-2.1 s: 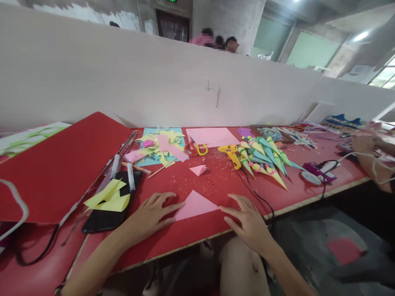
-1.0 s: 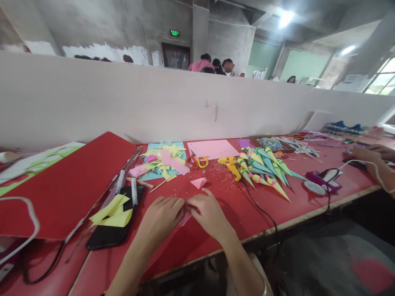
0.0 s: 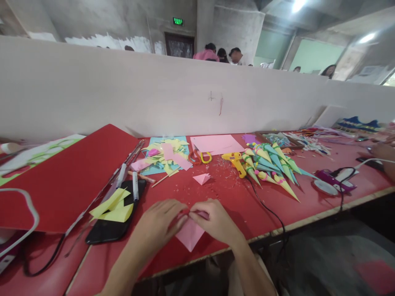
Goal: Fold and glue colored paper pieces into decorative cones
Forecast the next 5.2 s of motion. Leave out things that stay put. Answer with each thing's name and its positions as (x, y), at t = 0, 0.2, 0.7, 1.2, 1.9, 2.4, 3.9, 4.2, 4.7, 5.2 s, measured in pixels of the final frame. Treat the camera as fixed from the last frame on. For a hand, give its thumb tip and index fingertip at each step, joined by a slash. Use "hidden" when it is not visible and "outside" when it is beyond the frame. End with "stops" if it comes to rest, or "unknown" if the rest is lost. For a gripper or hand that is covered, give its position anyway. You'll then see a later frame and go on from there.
pink paper sheet with triangular folds: (189, 234) (187, 233) (187, 225) (184, 228) (186, 222) (186, 229) (183, 228) (185, 217) (179, 217) (183, 228)
left hand: (180, 213)/(180, 212) (183, 219)/(180, 228) (179, 215)/(173, 228) (178, 213)/(181, 213) (159, 209)/(159, 217) (181, 211)/(180, 212) (174, 211)/(172, 219) (152, 203)/(152, 208) (179, 207)/(182, 211) (182, 209)/(178, 223)
right hand: (192, 213)/(191, 221) (192, 215)/(189, 220) (208, 205)/(206, 210) (190, 215)/(190, 220) (197, 209)/(197, 217) (192, 213)/(191, 220) (192, 212)/(197, 226) (202, 204)/(203, 214) (198, 206)/(194, 209) (191, 214)/(190, 219)

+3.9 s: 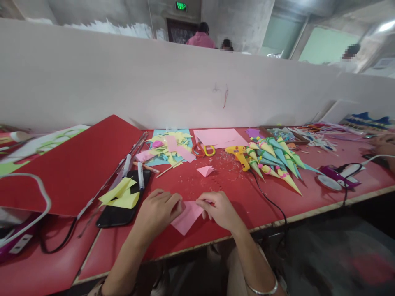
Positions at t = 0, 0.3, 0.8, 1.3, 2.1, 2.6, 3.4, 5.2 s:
pink paper sheet with triangular folds: (186, 216) (188, 206) (183, 206) (186, 216) (178, 206) (184, 207) (186, 191) (183, 200)
left hand: (178, 200)/(176, 207) (157, 191)/(157, 196) (183, 196)/(185, 200) (186, 198)/(182, 211) (169, 191)/(167, 201) (176, 194)/(176, 184) (158, 187)/(163, 188) (176, 197)/(170, 211)
right hand: (196, 202)/(200, 215) (205, 194)/(206, 204) (201, 196)/(197, 198) (194, 204)/(193, 208) (211, 198)/(211, 203) (194, 200)/(195, 209) (203, 190)/(205, 202) (208, 196)/(201, 178)

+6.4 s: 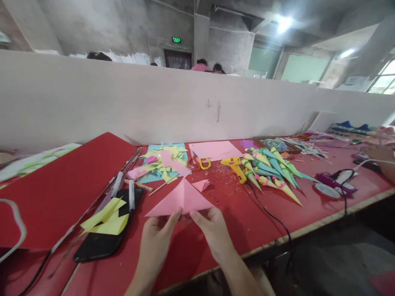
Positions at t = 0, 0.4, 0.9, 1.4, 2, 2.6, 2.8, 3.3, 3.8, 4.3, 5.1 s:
pink paper sheet with triangular folds: (182, 201) (185, 201) (178, 217) (185, 215) (183, 218) (179, 217) (180, 217) (180, 217) (181, 216) (182, 217) (184, 209)
left hand: (181, 209)/(181, 214) (183, 215)/(182, 218) (179, 228)/(179, 231) (180, 224)/(184, 224) (189, 226)/(192, 215) (184, 216)/(185, 222) (184, 216)/(187, 221) (185, 215)/(186, 223) (185, 216)/(182, 227) (181, 214)/(181, 224) (181, 219)/(177, 230)
right hand: (191, 210)/(189, 208) (191, 212)/(187, 210) (186, 226)/(180, 222) (189, 219)/(191, 220) (188, 222)/(186, 220) (193, 213)/(196, 211) (195, 211)/(198, 196) (197, 207)/(194, 219) (196, 208)/(195, 222) (186, 220)/(188, 240) (194, 213)/(197, 232)

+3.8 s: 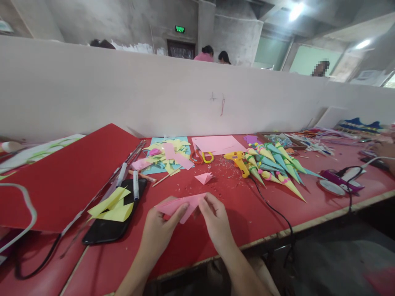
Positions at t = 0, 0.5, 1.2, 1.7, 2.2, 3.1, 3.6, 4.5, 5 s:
pink paper sheet with triangular folds: (183, 206) (184, 207) (186, 199) (180, 206) (181, 222) (182, 224) (185, 215) (183, 214) (184, 206)
left hand: (187, 205)/(184, 216) (183, 204)/(183, 213) (183, 208)/(179, 219) (187, 205)/(183, 220) (187, 212)/(185, 227) unknown
right hand: (198, 198)/(197, 211) (188, 209)/(189, 228) (196, 203)/(199, 221) (188, 209)/(191, 227) (188, 212)/(200, 225) (190, 222)/(186, 219) (195, 208)/(195, 205) (200, 210)/(182, 205) (197, 207)/(195, 213)

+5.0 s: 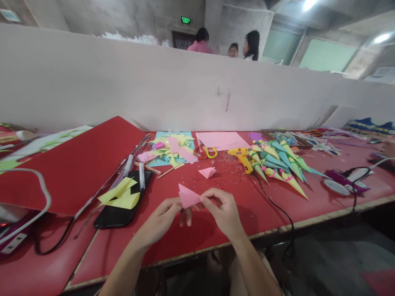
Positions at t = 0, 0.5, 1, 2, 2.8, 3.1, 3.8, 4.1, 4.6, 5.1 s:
pink paper sheet with triangular folds: (188, 197) (188, 196) (187, 198) (195, 202) (192, 202) (189, 203) (184, 199) (175, 195) (171, 188) (171, 193)
thin wooden stick: (170, 169) (170, 169) (170, 169) (170, 169) (170, 169) (170, 169) (170, 169) (170, 169) (168, 172) (172, 156)
left hand: (187, 200)/(193, 219) (194, 202)/(192, 214) (192, 201)/(182, 217) (193, 200)/(192, 207) (189, 197)/(190, 205) (189, 197)/(189, 202) (188, 198)/(184, 210) (181, 192)/(178, 201) (175, 189)/(177, 190) (178, 191)/(171, 196)
right hand: (201, 199)/(199, 204) (198, 200)/(195, 195) (196, 200)/(194, 210) (198, 195)/(197, 207) (195, 198)/(198, 214) (192, 202)/(191, 214) (186, 205)/(192, 222) (182, 201)/(184, 216) (173, 167)/(170, 169) (175, 161)/(171, 162)

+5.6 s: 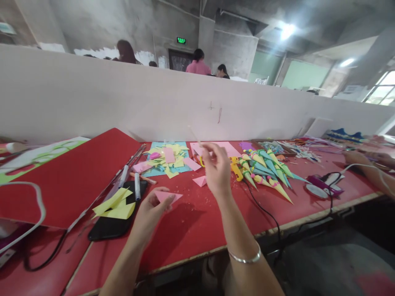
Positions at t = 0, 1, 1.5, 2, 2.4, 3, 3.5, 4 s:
pink paper sheet with triangular folds: (168, 197) (172, 192) (179, 204) (177, 206) (168, 198) (164, 202) (171, 201) (173, 198)
small folded pink paper triangle: (200, 181) (193, 185) (191, 199) (188, 194) (189, 196) (190, 197) (186, 194) (187, 195)
thin wooden stick: (200, 142) (209, 180) (196, 184) (203, 190) (199, 186) (213, 200) (193, 206) (201, 206)
left hand: (175, 194)/(169, 193) (170, 193)/(164, 179) (178, 193)/(180, 194) (184, 194)/(179, 210) (172, 196)/(166, 209) (166, 192)/(163, 204) (173, 192)/(172, 205) (181, 203)/(178, 213)
right hand: (205, 150)/(199, 149) (200, 179)/(197, 182) (193, 187)/(187, 191) (196, 193)/(186, 194) (192, 193)/(185, 186) (197, 198)/(196, 198) (181, 207)/(179, 212) (182, 207)/(182, 213)

